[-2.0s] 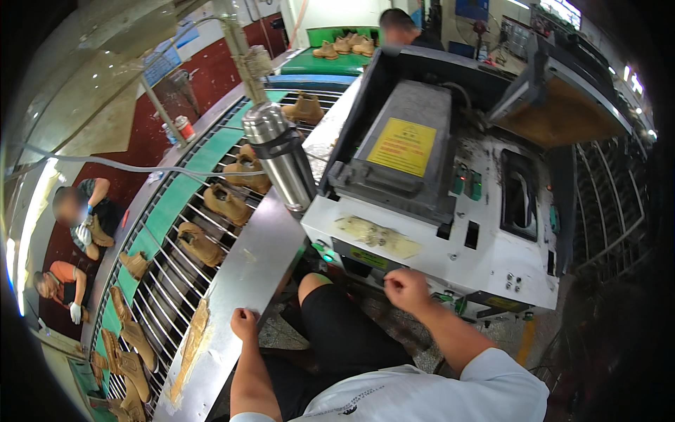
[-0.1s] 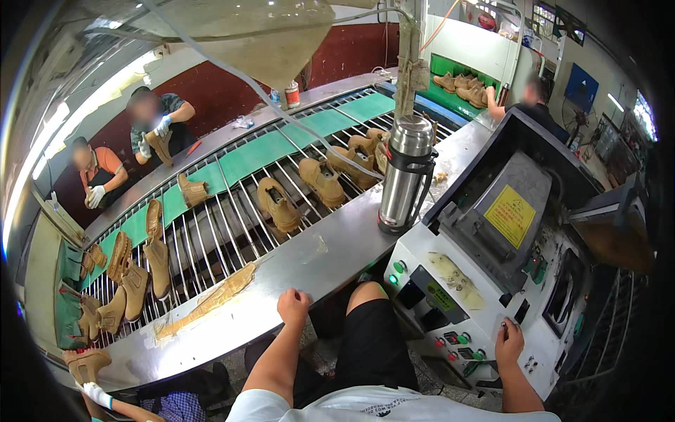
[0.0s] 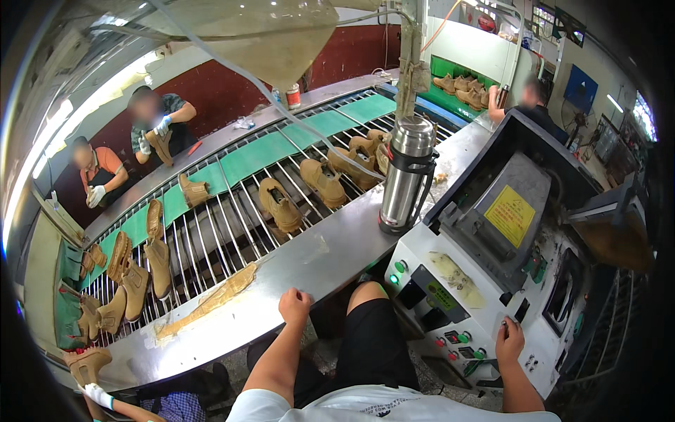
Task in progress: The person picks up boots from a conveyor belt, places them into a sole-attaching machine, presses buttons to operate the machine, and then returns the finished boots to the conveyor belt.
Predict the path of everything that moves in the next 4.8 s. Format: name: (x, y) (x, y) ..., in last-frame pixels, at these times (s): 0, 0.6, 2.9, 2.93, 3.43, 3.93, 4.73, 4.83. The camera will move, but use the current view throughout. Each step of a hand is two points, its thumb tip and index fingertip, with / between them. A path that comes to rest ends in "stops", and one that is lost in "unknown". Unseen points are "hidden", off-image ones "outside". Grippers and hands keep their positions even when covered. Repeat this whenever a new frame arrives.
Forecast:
tan suede boot: hidden hidden (424, 245) (403, 244) (218, 243) (231, 241) (254, 222) (254, 222)
left hand: (301, 294)/(298, 297) (304, 291)/(300, 294) (328, 293)/(325, 279) (331, 291)/(328, 273) (208, 271)/(217, 257) (222, 256)/(224, 251) (250, 254)/(243, 241) (233, 265)/(221, 251)
right hand: (505, 328)/(507, 320) (506, 326)/(509, 316) (397, 283)/(412, 252) (382, 288)/(395, 255) (388, 247)/(395, 231) (480, 236)/(493, 221) (489, 233)/(495, 226) (489, 231)/(493, 225)

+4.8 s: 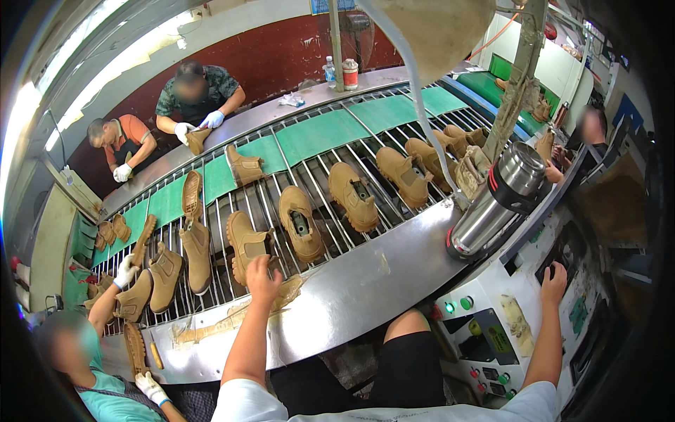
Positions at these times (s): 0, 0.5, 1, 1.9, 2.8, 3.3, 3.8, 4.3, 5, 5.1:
tan suede boot: (246, 245) (243, 237) (244, 242) (235, 282) (467, 401) (532, 397) hidden (599, 341) stops
left hand: (277, 272)/(265, 255) (257, 257)/(237, 242) (258, 267)/(240, 250) (221, 280)/(222, 271) outside (464, 411)/(477, 393) (441, 375)/(438, 371) (434, 365)/(432, 361) (439, 376)/(434, 372) (448, 382)/(443, 379)
right hand: (550, 269)/(555, 263) (538, 305)/(540, 301) (448, 366)/(449, 360) (408, 371)/(411, 360) (452, 409)/(449, 377) outside/(557, 376) unknown

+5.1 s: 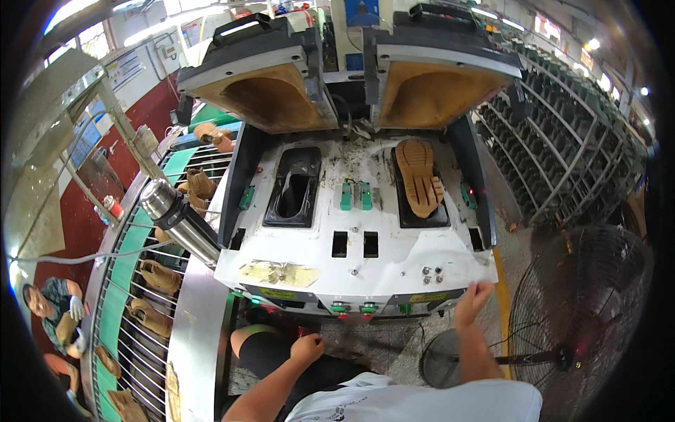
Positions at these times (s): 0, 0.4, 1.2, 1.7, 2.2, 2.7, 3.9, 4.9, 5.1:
tan suede boot: hidden (122, 392) (122, 392) (118, 384) (122, 382) (118, 358) (162, 380) (124, 368) (134, 367)
left hand: (324, 341)/(321, 341) (369, 317)/(369, 317) (191, 392)/(195, 390) (141, 371)/(147, 377) (140, 372)/(146, 378) (122, 350)/(125, 353) (218, 386)/(221, 384) (184, 367)/(190, 350) (202, 369)/(201, 348)
right hand: (472, 284)/(476, 287) (485, 289)/(476, 298) (200, 344)/(205, 343) (191, 352)/(194, 350) (188, 354)/(191, 354) (184, 349)/(189, 347) (206, 357)/(199, 358) (185, 382)/(172, 315) (205, 378)/(186, 309)

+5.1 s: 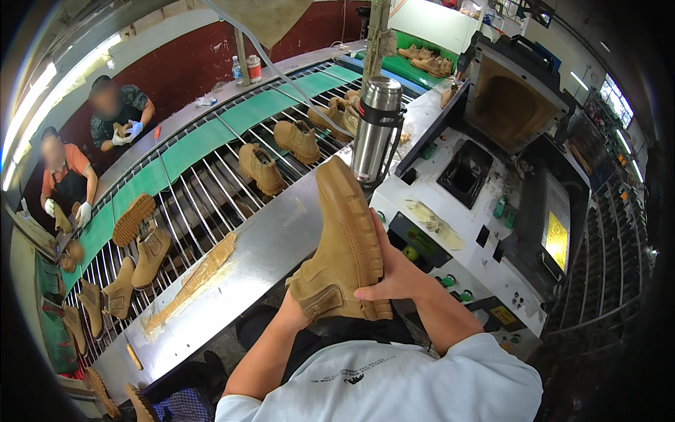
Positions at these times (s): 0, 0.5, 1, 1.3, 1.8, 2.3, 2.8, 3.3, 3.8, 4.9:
tan suede boot: hidden hidden hidden hidden (541, 233) (541, 233) (541, 233) (541, 233) (542, 231) (544, 265)
tan suede boot: (343, 248) (363, 228) (456, 189) (488, 156) (470, 157) (469, 154) (478, 157) (495, 168) (495, 168) hidden
left hand: (333, 281)/(333, 257) (339, 291)/(337, 259) (350, 331)/(356, 331) (266, 302)/(262, 306) (242, 297)/(242, 307) (237, 297)/(240, 307) (236, 293)/(240, 304) (339, 233)/(334, 230) (306, 272)/(307, 276) (307, 296)/(309, 296)
right hand: (356, 295)/(372, 210) (364, 298)/(378, 204) (433, 209)/(462, 183) (485, 157)/(511, 151) (468, 155)/(492, 155) (453, 160)/(474, 157) (453, 165)/(469, 162) (509, 226)/(515, 221) (535, 231)/(546, 229) (522, 268)/(536, 264)

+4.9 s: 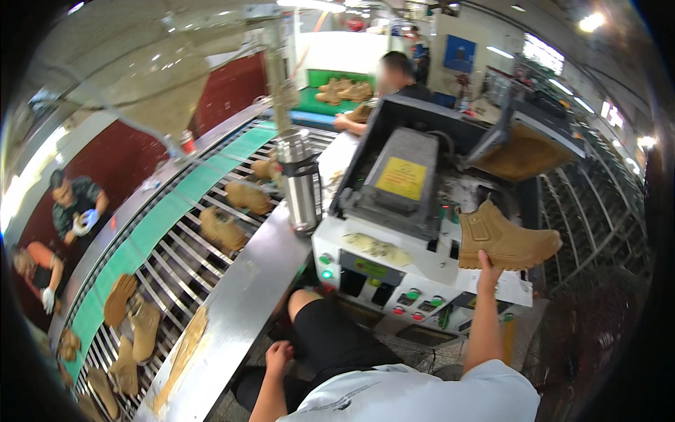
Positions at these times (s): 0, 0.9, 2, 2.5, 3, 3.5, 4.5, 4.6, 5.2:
tan suede boot: (504, 241) (193, 298) (201, 250) stops
tan suede boot: (120, 300) (120, 300) (111, 295) (117, 296) (140, 269) (269, 299) (400, 301) (406, 296) (482, 273)
left hand: (286, 343)/(288, 343) (180, 307)/(186, 302) (121, 269)/(130, 291) (121, 279)/(126, 306) (136, 280)/(142, 275) (260, 324)/(281, 310) (372, 332)/(363, 306) (374, 331)/(366, 306) (436, 309)/(438, 298)
right hand: (480, 253)/(495, 244) (287, 337)/(283, 327) (208, 309)/(214, 308) (206, 313)/(212, 312) (204, 310)/(207, 308) (310, 293)/(277, 278) (398, 336)/(402, 258) (404, 337)/(407, 259) (485, 302)/(500, 262)

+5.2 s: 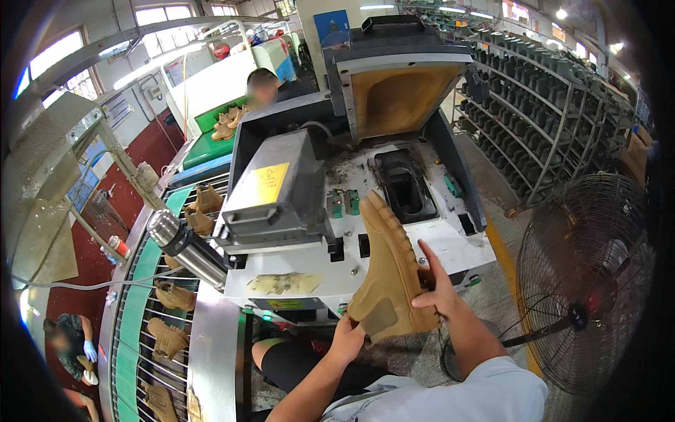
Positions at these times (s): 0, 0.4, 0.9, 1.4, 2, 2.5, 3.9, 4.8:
tan suede boot: hidden (280, 199) (280, 199) (280, 199) (280, 199) (280, 199) (201, 375) (160, 361)
tan suede boot: (390, 274) (405, 161) (401, 176) (401, 175) (402, 183) (402, 183) hidden hidden
left hand: (371, 320)/(370, 306) (302, 346)/(303, 346) (303, 342)/(300, 340) (305, 339)/(305, 339) (379, 315)/(382, 314) (233, 384)/(236, 383) (198, 402)/(199, 385) (181, 395)/(178, 395)
right hand: (411, 304)/(421, 242) (414, 172)/(431, 134) (399, 175)/(417, 145) (399, 185)/(415, 170) (489, 277)/(479, 287) (280, 285)/(279, 268) (238, 365)/(229, 349) (238, 384)/(236, 382)

